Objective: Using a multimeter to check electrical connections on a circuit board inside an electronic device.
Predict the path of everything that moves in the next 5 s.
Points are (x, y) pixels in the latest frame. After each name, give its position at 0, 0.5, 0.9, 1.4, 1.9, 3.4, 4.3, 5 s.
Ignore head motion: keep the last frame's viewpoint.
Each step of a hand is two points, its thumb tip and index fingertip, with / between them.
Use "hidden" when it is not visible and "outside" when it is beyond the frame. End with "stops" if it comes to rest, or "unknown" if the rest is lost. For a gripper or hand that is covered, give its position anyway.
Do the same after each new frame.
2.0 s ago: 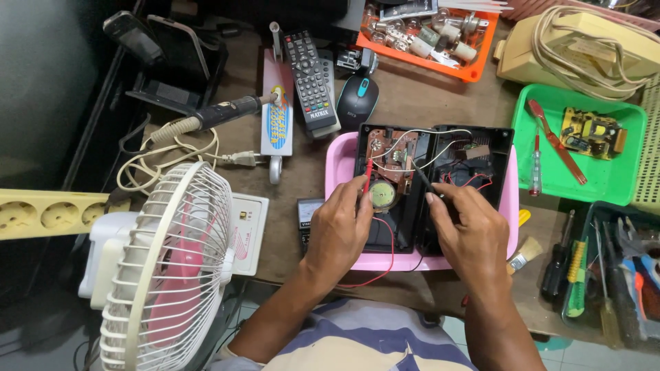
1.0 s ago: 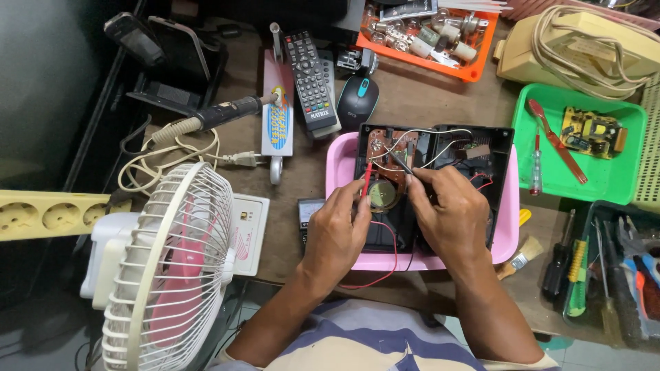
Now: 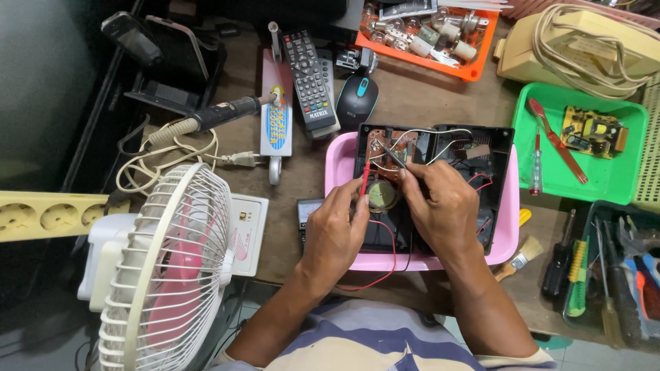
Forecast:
red multimeter probe: (365, 179) (366, 176) (366, 178) (364, 179) (366, 178) (367, 180) (342, 189) (364, 205)
black multimeter probe: (396, 160) (398, 161) (398, 161) (398, 158) (403, 159) (410, 174) (422, 213) (409, 216)
left hand: (365, 197)/(363, 180) (365, 192)/(365, 176) (365, 194)/(365, 179) (362, 195)/(361, 178) (365, 193)/(364, 178) (363, 197)/(361, 183) (336, 205)/(341, 189) (360, 220)/(358, 205)
right hand: (404, 170)/(405, 164) (405, 173)/(407, 166) (403, 173)/(406, 165) (407, 170)/(407, 165) (409, 171)/(410, 161) (415, 188)/(416, 172) (442, 230)/(444, 220) (421, 236)/(421, 231)

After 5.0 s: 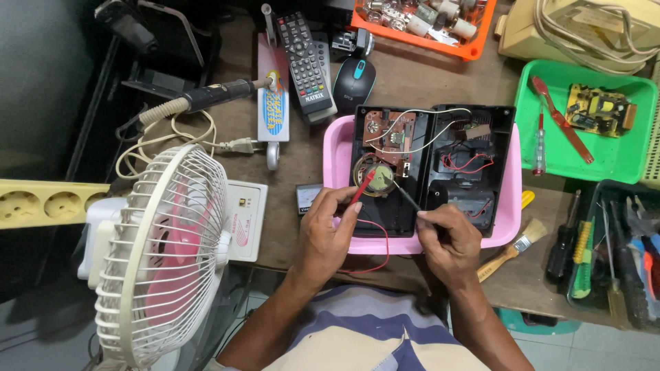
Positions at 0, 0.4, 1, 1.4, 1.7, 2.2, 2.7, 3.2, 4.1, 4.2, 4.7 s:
red multimeter probe: (362, 189) (366, 175) (368, 173) (366, 175) (367, 181) (362, 178) (353, 174) (362, 175) stops
black multimeter probe: (408, 199) (418, 169) (406, 153) stops
left hand: (358, 204)/(356, 188) (363, 194)/(362, 179) (364, 193)/(364, 177) (362, 195)/(362, 179) (359, 199)/(361, 185) (354, 196)/(356, 182) (347, 193)/(349, 180) (355, 193)/(358, 179) stops
right hand: (421, 219)/(420, 214) (434, 187)/(437, 180) (421, 168)/(424, 159) (421, 169)/(423, 159) (421, 167)/(422, 159) (420, 168)/(421, 159) (421, 167)/(422, 159) (421, 167)/(422, 159) (420, 168)/(422, 159) (420, 168)/(422, 159) (425, 170)/(427, 161)

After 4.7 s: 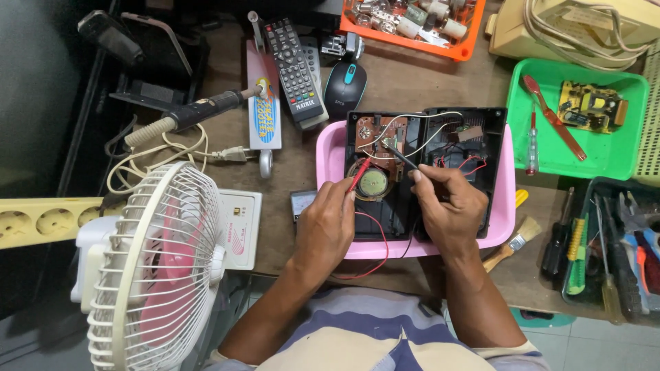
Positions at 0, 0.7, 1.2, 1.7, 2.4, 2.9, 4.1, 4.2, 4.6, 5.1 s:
red multimeter probe: (358, 176) (381, 193) (400, 209) (401, 212) (399, 211) (399, 211) (398, 210) (399, 207) (394, 208) (381, 198)
black multimeter probe: (402, 159) (399, 175) (410, 184) (410, 188) (409, 188) (409, 188) (409, 188) (410, 184) (400, 185) (409, 178)
left hand: (350, 194)/(354, 181) (371, 207)/(373, 198) (380, 199)/(379, 190) (371, 154)/(376, 151) (378, 151)/(380, 114) (379, 148)/(380, 116) (370, 162)/(368, 132) (376, 191)/(376, 167) (379, 216)/(386, 203) (361, 210)/(366, 201)
right hand: (419, 174)/(420, 165) (395, 205)/(397, 189) (407, 209)/(412, 198) (405, 214)/(412, 205) (404, 214)/(411, 205) (405, 213)/(412, 205) (405, 213)/(409, 203) (406, 210)/(412, 201) (396, 209)/(401, 198) (416, 200)/(407, 191)

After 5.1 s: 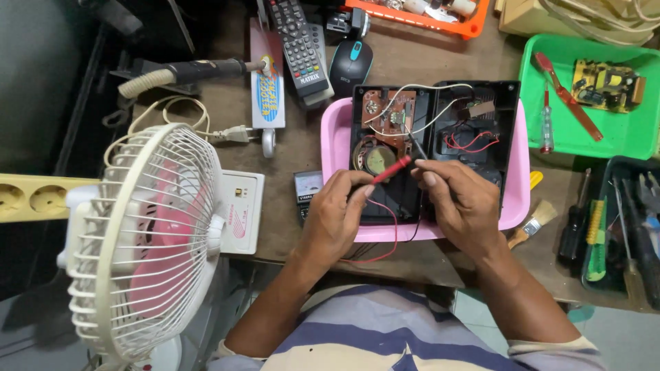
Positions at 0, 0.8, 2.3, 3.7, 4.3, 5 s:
red multimeter probe: (389, 172) (362, 157) (368, 156) (370, 150) stops
black multimeter probe: (419, 149) (407, 149) (403, 139) stops
left hand: (368, 186)/(373, 177) (355, 180)/(356, 163) (361, 172)/(366, 158) (363, 170)/(366, 155) stops
right hand: (426, 172)/(416, 164) (421, 164)/(423, 161) (415, 148)/(424, 156) stops

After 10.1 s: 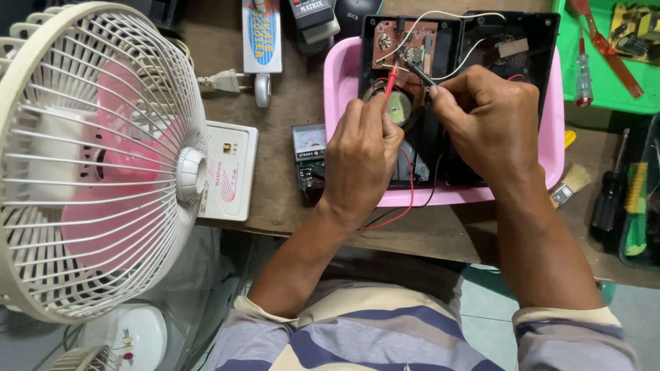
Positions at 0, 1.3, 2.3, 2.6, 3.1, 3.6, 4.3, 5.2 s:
black multimeter probe: (421, 75) (421, 77) (420, 75) (420, 74) (420, 75) (417, 76) (427, 73) (435, 66)
left hand: (378, 115)/(385, 96) (380, 114)/(385, 95) (387, 115)/(392, 93) (372, 115)/(380, 94) (367, 114)/(375, 94) (385, 117)/(383, 95) (391, 125)/(391, 96) (390, 118)/(393, 89)
right hand: (435, 87)/(444, 98) (434, 89)/(443, 101) (433, 88)/(442, 99) (435, 90)/(445, 100) (435, 90)/(444, 102) (432, 90)/(436, 88) (441, 88)/(446, 87) (448, 80)/(454, 77)

